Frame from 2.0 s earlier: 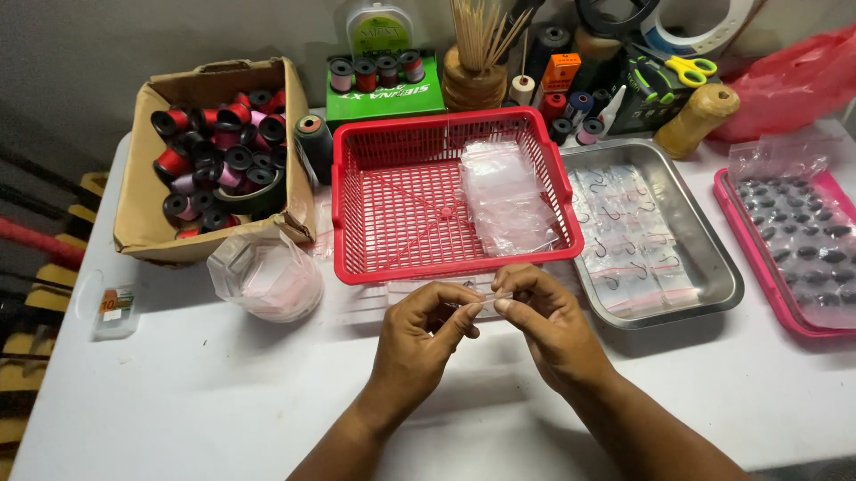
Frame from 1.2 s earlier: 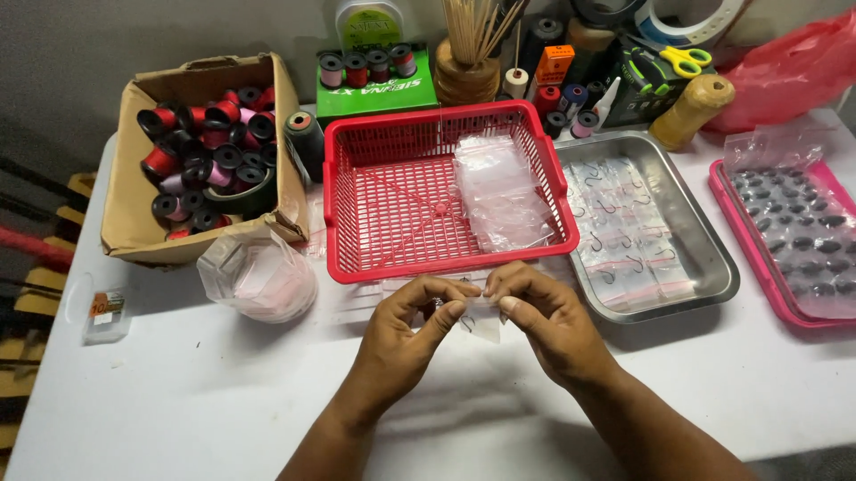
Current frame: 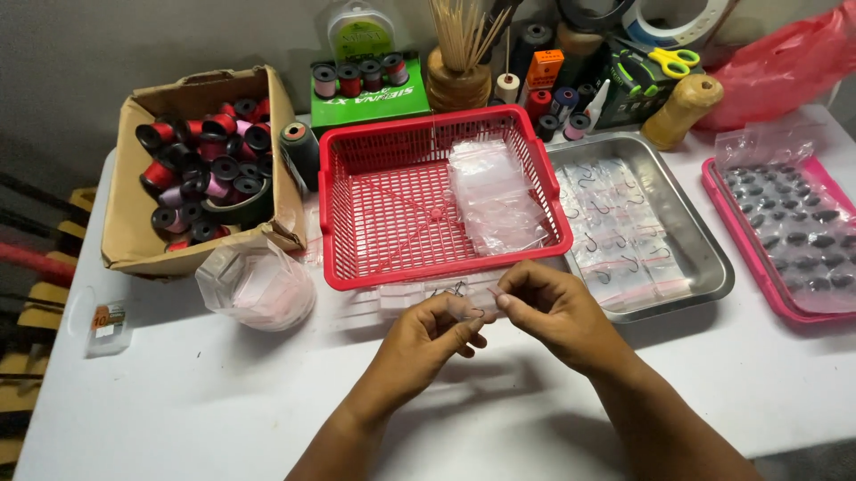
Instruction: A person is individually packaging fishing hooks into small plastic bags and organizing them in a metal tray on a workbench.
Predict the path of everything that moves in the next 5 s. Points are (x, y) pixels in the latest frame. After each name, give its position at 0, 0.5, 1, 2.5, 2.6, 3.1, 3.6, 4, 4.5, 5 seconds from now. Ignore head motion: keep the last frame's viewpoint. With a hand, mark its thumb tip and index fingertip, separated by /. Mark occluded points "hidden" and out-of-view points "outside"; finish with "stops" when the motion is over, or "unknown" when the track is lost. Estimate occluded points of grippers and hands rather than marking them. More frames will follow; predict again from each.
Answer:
small clear zip bag with a hook: (476, 306) (657, 255) (659, 245) (642, 246) (645, 239) (651, 249) stops
left hand: (482, 322)/(479, 324) (508, 378)/(516, 364) (510, 374)/(522, 363) (511, 369)/(523, 361) (512, 369)/(524, 363) (515, 387)/(524, 374) (534, 406)/(534, 401) (542, 409)/(546, 409) (489, 359)/(505, 369) (324, 278)/(355, 300)
right hand: (498, 299)/(500, 302) (674, 244)/(677, 245) (650, 220)/(655, 219) (628, 269)/(630, 262) (634, 257)/(636, 250) (491, 378)/(498, 364) (476, 364)/(510, 370) (487, 357)/(517, 373) (508, 340)/(528, 362) (503, 310)/(505, 325)

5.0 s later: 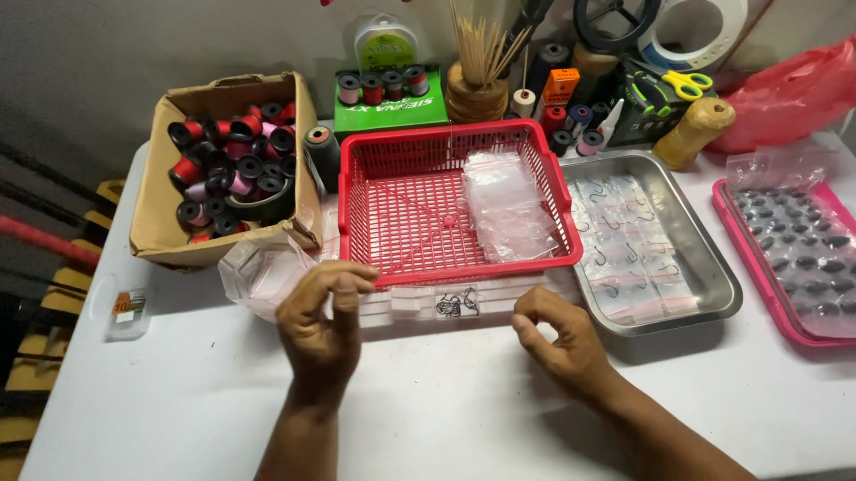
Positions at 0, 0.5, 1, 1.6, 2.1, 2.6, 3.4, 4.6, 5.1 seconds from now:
small clear zip bag: hidden hidden hidden hidden (258, 227) (437, 247) (482, 274) (499, 296) (494, 291)
left hand: (347, 274)/(373, 297) (280, 274)/(269, 269) (270, 275)/(270, 269) (254, 254)/(259, 265) (231, 231)/(227, 234) (408, 263)/(410, 261) (472, 274)/(471, 273) (513, 318)/(497, 290) (503, 309)/(489, 281)
right hand: (513, 316)/(515, 331) (496, 334)/(504, 344) (495, 331)/(505, 347) (496, 328)/(504, 344) (498, 334)/(507, 345) (504, 301)/(485, 285) (501, 265)/(492, 257) (526, 261)/(527, 310) (508, 278)/(513, 301)

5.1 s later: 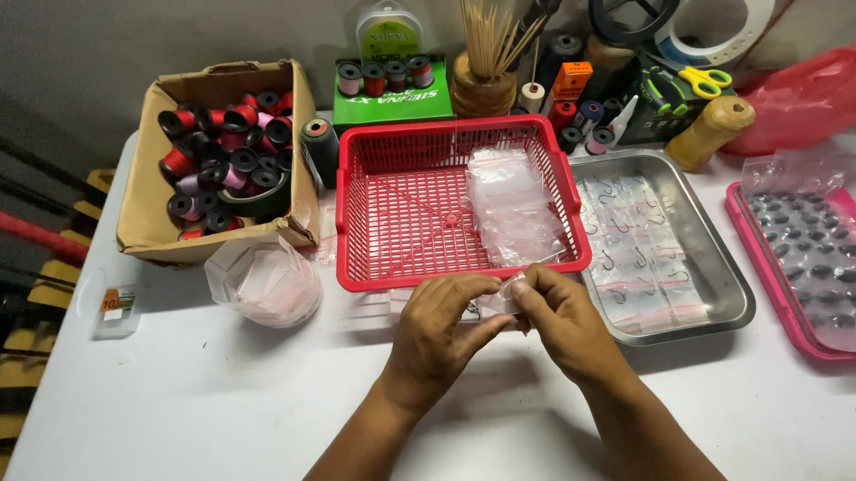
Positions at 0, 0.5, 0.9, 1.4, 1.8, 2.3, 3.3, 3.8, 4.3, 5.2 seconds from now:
small clear zip bag: (500, 299) (486, 284) (498, 289) (500, 294) (497, 296) (488, 282) (418, 270) (422, 269) stops
left hand: (510, 319)/(497, 290) (493, 300)/(481, 274) (497, 303)/(478, 269) (481, 287)/(475, 279) (472, 286)/(473, 297) (441, 282)/(438, 245) (447, 281)/(420, 242) (447, 282)/(423, 243) stops
right hand: (515, 285)/(520, 309) (504, 298)/(506, 286) (514, 294)/(486, 302) (514, 295)/(491, 321) (509, 296)/(477, 306) (509, 291)/(495, 294) (471, 305)/(471, 302) (467, 309)/(472, 305) (461, 308)/(467, 299) (450, 310)/(457, 304)

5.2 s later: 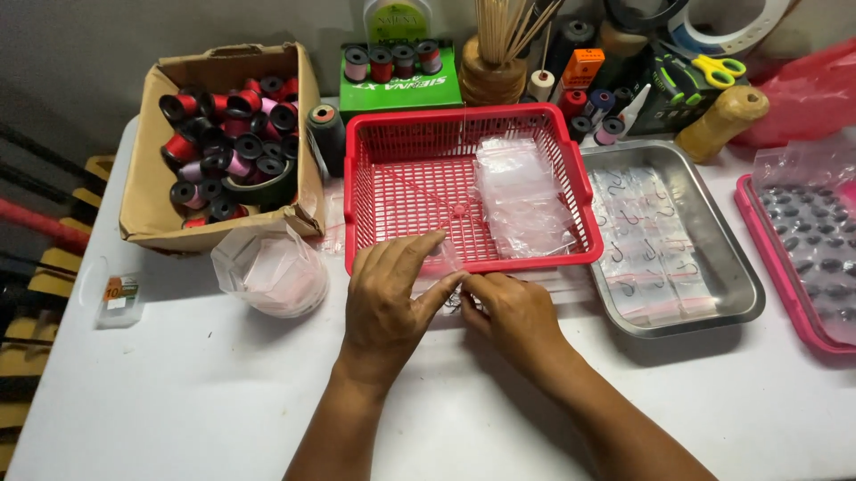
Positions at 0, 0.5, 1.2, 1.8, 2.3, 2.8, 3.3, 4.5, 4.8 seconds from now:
small clear zip bag: (437, 262) (433, 261) (477, 301) (468, 288) (469, 286) (467, 284) (482, 289) stops
black fishing hook: (460, 295) (470, 301) (501, 277) (530, 266) (526, 260) (516, 268) (503, 279) (490, 285) (485, 287)
left hand: (463, 275)/(442, 234) (463, 280)/(444, 234) (502, 309)/(506, 291) (484, 292)/(490, 268) (495, 300)/(473, 259) (491, 295)/(478, 259) (500, 303)/(489, 266) stops
right hand: (458, 301)/(466, 295) (475, 303)/(467, 301) (514, 273)/(504, 268) (535, 266)/(532, 259) (535, 263)/(534, 245) (527, 269)/(524, 266) (512, 278)/(515, 290) (512, 273)/(503, 291) (518, 273)/(494, 288)

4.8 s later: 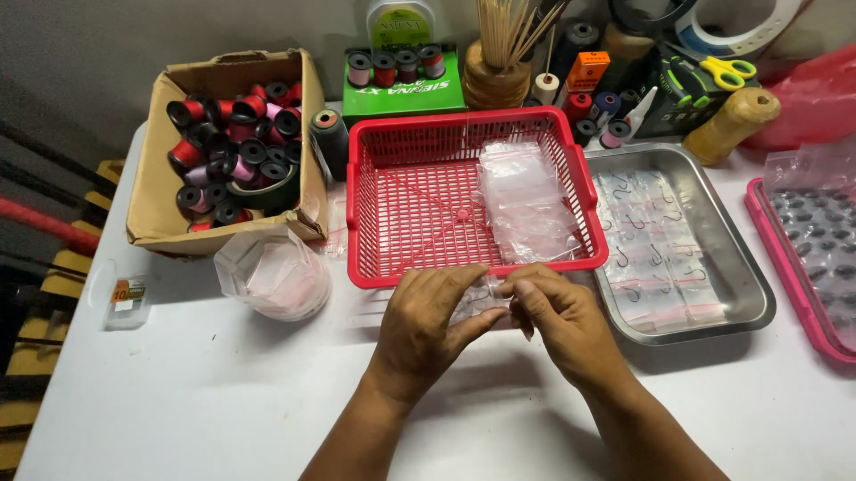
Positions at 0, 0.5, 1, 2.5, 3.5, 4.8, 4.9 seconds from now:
small clear zip bag: (481, 297) (480, 296) (480, 298) (507, 281) (504, 293) (484, 300) (486, 298)
black fishing hook: (487, 294) (472, 302) (456, 298) hidden hidden (472, 302) (473, 302)
left hand: (504, 312)/(489, 268) (501, 314)/(482, 270) (484, 290)/(467, 248) (491, 295)/(493, 289) (495, 299)/(495, 302) (495, 314)/(487, 273) (497, 313)/(484, 270)
right hand: (521, 281)/(497, 295) (497, 307)/(477, 296) (517, 282)/(496, 287) (553, 272)/(530, 271) (542, 308)/(519, 296) (514, 298)/(505, 281) (523, 291)/(513, 263)

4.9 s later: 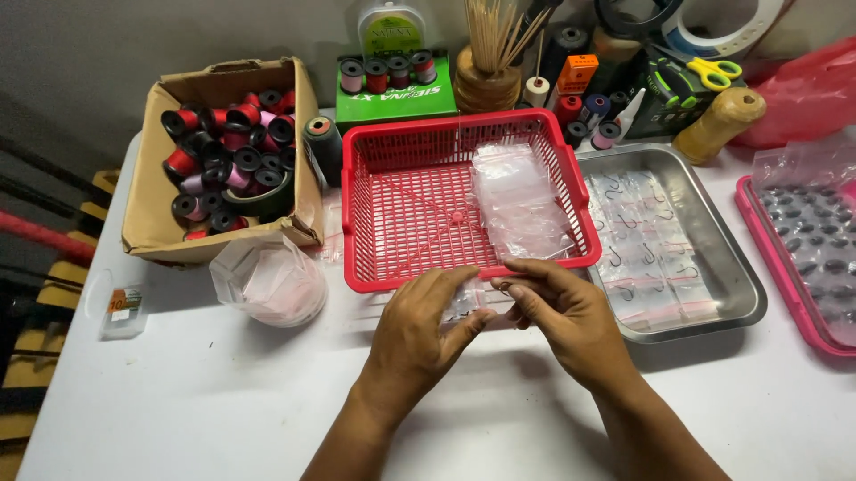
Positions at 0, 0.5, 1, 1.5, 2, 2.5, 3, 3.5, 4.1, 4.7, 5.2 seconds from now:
left hand: (490, 313)/(476, 271) (495, 301)/(489, 300) (492, 309)/(490, 303) (517, 327)/(485, 272) (512, 323)/(485, 273) (506, 318)/(486, 273) (500, 313)/(485, 278) (517, 325)/(494, 282) (514, 323)/(493, 284) (507, 317)/(490, 281) (496, 306)/(495, 286)
right hand: (516, 292)/(506, 264) (509, 303)/(505, 276) (503, 306)/(497, 298) (529, 292)/(530, 289) (539, 282)/(533, 286) (533, 286)/(533, 279) (531, 287)/(521, 284) (519, 298)/(520, 309) (517, 293)/(497, 309) (499, 312)/(500, 324) (510, 306)/(508, 312)

